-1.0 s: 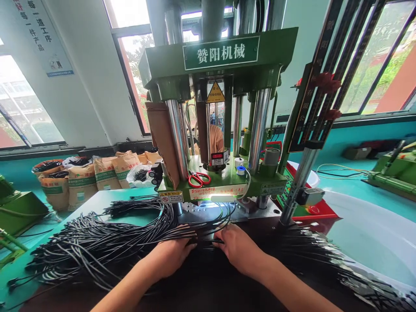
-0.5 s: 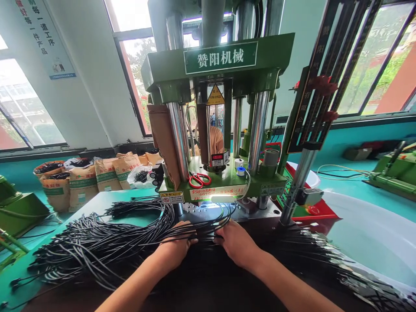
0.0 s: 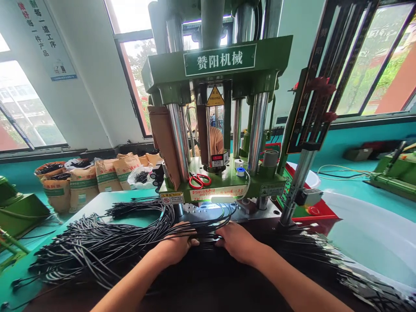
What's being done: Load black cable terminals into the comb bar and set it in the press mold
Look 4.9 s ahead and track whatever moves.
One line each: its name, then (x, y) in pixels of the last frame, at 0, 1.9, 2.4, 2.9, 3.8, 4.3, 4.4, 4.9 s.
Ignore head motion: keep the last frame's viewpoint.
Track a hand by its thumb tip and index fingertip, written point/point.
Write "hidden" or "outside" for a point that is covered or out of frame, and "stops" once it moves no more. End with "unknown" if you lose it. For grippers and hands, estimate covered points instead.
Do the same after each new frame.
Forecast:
dark metal comb bar: hidden (216, 222) (216, 222) (243, 223) (265, 247) (263, 249) (263, 250) (272, 251)
bunch of black cables with metal terminals: (205, 234) (277, 284) (261, 280) (249, 276) (256, 275) (256, 275) (257, 276) (261, 276)
right hand: (220, 243)/(218, 242) (269, 248)/(253, 241) (249, 223)/(244, 222) (264, 232)/(258, 228) (276, 257)/(263, 249) unknown

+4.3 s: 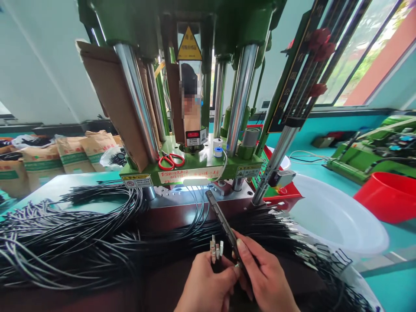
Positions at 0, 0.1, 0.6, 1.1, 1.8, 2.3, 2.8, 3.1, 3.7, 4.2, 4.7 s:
dark metal comb bar: (228, 235) (227, 236) (236, 236) (233, 239) (231, 241) (233, 241) (234, 243) (233, 244) (231, 249) (242, 250) (238, 251)
bunch of black cables with metal terminals: (218, 260) (219, 261) (222, 261) (223, 263) (223, 264) (223, 263) (228, 264) (229, 265) (227, 269) (233, 267) (233, 268)
left hand: (245, 265)/(237, 281) (242, 264)/(236, 276) (237, 255)/(229, 269) (243, 262)/(234, 271) (241, 264)/(234, 272) (237, 260)/(229, 266) (239, 255)/(230, 266) (240, 258)/(231, 269) (237, 260)/(229, 267) (230, 245)/(223, 261) (232, 248)/(225, 269)

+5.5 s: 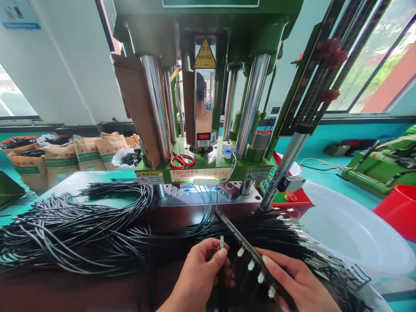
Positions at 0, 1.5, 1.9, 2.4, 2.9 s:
dark metal comb bar: (252, 255) (247, 261) (243, 266) (240, 270) (232, 275)
bunch of black cables with metal terminals: (240, 269) (237, 274) (234, 278) (233, 282) (231, 293)
left hand: (234, 248)/(230, 251) (217, 251)/(211, 253) (222, 254)/(221, 263) (221, 255)/(219, 264) (189, 234)/(188, 251)
right hand: (261, 257)/(244, 250) (262, 267)/(245, 256) (256, 274)/(240, 265) (254, 276)/(238, 267) (250, 291)/(245, 279)

